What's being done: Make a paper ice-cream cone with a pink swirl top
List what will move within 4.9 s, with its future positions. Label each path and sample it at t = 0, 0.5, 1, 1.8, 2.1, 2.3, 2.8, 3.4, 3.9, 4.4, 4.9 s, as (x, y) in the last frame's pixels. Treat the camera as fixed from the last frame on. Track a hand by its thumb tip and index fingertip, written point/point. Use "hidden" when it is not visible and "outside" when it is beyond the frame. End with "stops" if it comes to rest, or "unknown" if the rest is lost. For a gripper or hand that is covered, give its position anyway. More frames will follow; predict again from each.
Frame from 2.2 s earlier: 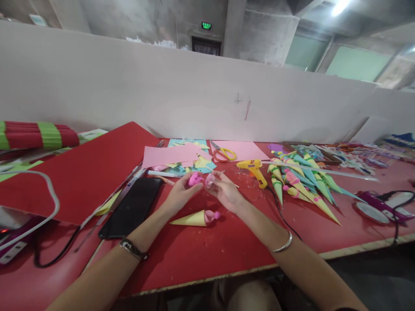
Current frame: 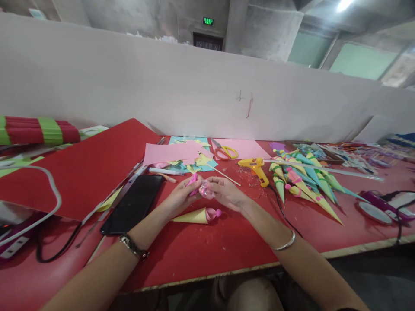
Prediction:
lump of pink clay: (193, 181) (193, 181) (195, 181) (184, 174) (187, 180) (182, 177) (186, 178) (185, 177) (180, 177) (183, 182) (177, 178)
small clear plastic bag: (205, 189) (202, 193) (204, 197) (206, 206) (200, 186) (199, 185) (199, 183) stops
left hand: (205, 181)/(199, 188) (204, 182)/(198, 188) (205, 183)/(198, 191) (193, 170)/(197, 176) (189, 170)/(192, 180) (184, 170)/(189, 167) (184, 168)/(191, 173) (186, 169)/(192, 173) (182, 168)/(188, 172) (186, 167)/(190, 167) (181, 163)/(187, 173)
right hand: (207, 184)/(205, 185) (205, 187)/(201, 189) (205, 190)/(202, 195) (204, 198)/(201, 205) (208, 182)/(200, 179) (208, 180)/(196, 179) (208, 179)/(194, 177) (216, 175)/(196, 176) (205, 194)/(188, 186) (210, 181)/(194, 178) (210, 180)/(203, 180)

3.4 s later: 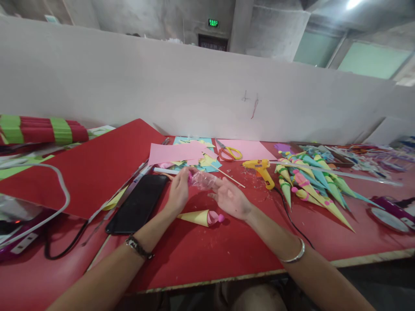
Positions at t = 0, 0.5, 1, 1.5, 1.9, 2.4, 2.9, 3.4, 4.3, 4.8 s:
lump of pink clay: (190, 177) (185, 178) (188, 182) (182, 178) (186, 170) (168, 194) (170, 209) (172, 187) (168, 199) (166, 204)
small clear plastic bag: (204, 181) (203, 183) (202, 183) (205, 182) (208, 175) (200, 195) (199, 191) (202, 195) (198, 209) (199, 211)
left hand: (191, 169)/(196, 173) (187, 168)/(193, 172) (190, 167)/(195, 167) (186, 163)/(192, 173) (189, 167)/(189, 164) (169, 177)/(170, 186) (177, 187)/(170, 190) (173, 178)/(178, 180) (165, 182)/(170, 195) (160, 186)/(157, 205)
right hand: (221, 176)/(201, 177) (211, 195)/(193, 186) (215, 182)/(199, 179) (216, 180)/(208, 181) (219, 175)/(210, 172) (215, 198)/(209, 191) (213, 199)/(200, 188) (214, 201)/(206, 196) (209, 212)/(200, 210) (208, 216)/(198, 210)

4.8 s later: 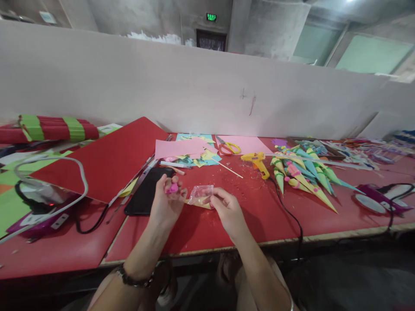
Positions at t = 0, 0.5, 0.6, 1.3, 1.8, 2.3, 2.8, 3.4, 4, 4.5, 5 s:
lump of pink clay: (174, 188) (173, 192) (174, 189) (187, 188) (196, 190) (201, 193) (206, 191) (208, 194) stops
small clear plastic bag: (202, 194) (201, 194) (199, 193) (203, 193) (205, 192) (204, 194) (208, 191) (209, 189) (209, 191) (206, 192) (207, 189)
left hand: (168, 174)/(166, 189) (172, 172)/(174, 177) (171, 174)/(175, 177) (187, 186)/(192, 183) (197, 190)/(202, 179) (200, 191)/(207, 180) (189, 182)/(207, 176) (209, 201)/(209, 188) (203, 203)/(204, 195) (205, 196)/(203, 195) (201, 198)/(207, 190)
right hand: (210, 197)/(201, 192) (210, 196)/(201, 194) (211, 194)/(201, 192) (211, 195)/(207, 188) (206, 198)/(201, 192) (203, 199)/(199, 192) (209, 196)/(203, 189) (206, 199)/(203, 190) (207, 201)/(203, 192) (207, 202)/(203, 192) (210, 197)/(210, 183)

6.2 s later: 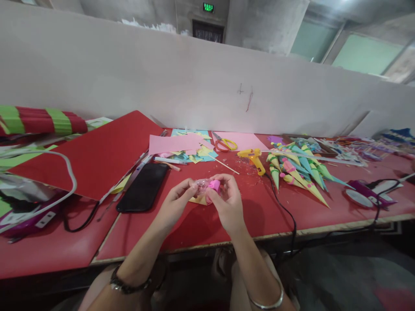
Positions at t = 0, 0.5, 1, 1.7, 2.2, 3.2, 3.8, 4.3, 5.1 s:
lump of pink clay: (215, 185) (227, 190) (222, 190) (218, 184) (203, 176) (183, 165) (181, 173) (184, 181) (184, 180)
small clear plastic bag: (202, 186) (196, 183) (190, 180) (178, 169) (182, 170) (181, 172) (179, 180) (181, 186) (186, 185)
left hand: (199, 187)/(195, 196) (189, 179)/(188, 186) (188, 178)/(186, 178) (196, 180)/(196, 172) unknown
right hand: (209, 189)/(215, 183) (231, 176)/(228, 185) (227, 180)/(225, 180) (214, 185)/(212, 171) unknown

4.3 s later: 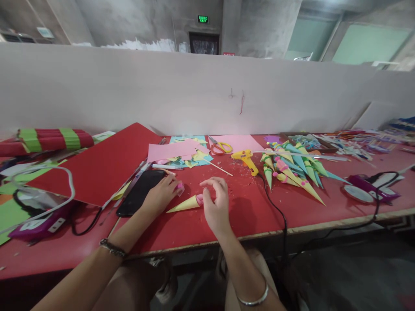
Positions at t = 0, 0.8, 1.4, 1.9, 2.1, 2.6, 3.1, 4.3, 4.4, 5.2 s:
lump of pink clay: (180, 186) (179, 185) (190, 182) (174, 184) (167, 185) (190, 195) (187, 201) (187, 195) (183, 196) (173, 195)
small clear plastic bag: (180, 191) (184, 189) (201, 192) (199, 183) (213, 175) (209, 168) stops
left hand: (181, 188)/(183, 186) (179, 189)/(182, 188) (192, 185)/(197, 177) unknown
right hand: (208, 190)/(201, 187) (224, 186)/(222, 183) (200, 189)/(197, 181) (208, 183)/(205, 182) (216, 183)/(214, 176) (194, 196)/(190, 189) (192, 197)/(187, 199) (192, 194)/(192, 194) (194, 193)/(195, 194) (199, 190)/(198, 189)

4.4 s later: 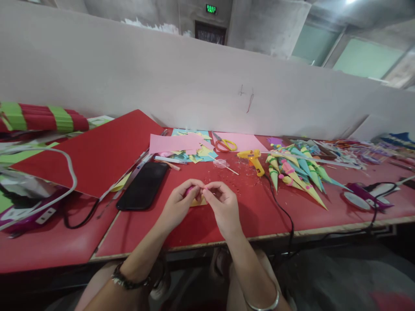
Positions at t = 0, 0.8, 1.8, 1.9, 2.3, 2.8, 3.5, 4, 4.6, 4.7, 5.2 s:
lump of pink clay: (193, 192) (181, 190) (191, 196) (191, 197) (192, 197) (189, 197) (187, 198) hidden hidden hidden hidden
yellow paper cone with pink swirl top: (198, 201) (198, 201) (201, 193) (200, 194) (201, 194) (200, 194) (198, 195) (189, 189) (195, 197) (195, 197) (187, 186)
left hand: (200, 188)/(205, 190) (195, 185)/(199, 183) (207, 193)/(211, 191) (207, 192)/(211, 190) (207, 194)/(213, 191) (205, 196)/(205, 197) (204, 198)/(205, 198) (185, 184)/(199, 186) (190, 197)/(201, 197) (191, 198)/(201, 197) (189, 179)/(194, 184)
right hand: (206, 189)/(206, 190) (211, 186)/(209, 185) (214, 187)/(207, 183) (214, 187)/(208, 184) (210, 190)/(207, 188) (210, 189)/(209, 187) (206, 192)/(206, 191) (206, 192)/(202, 187) (202, 194)/(198, 197) (202, 195)/(199, 199) (215, 185)/(211, 186)

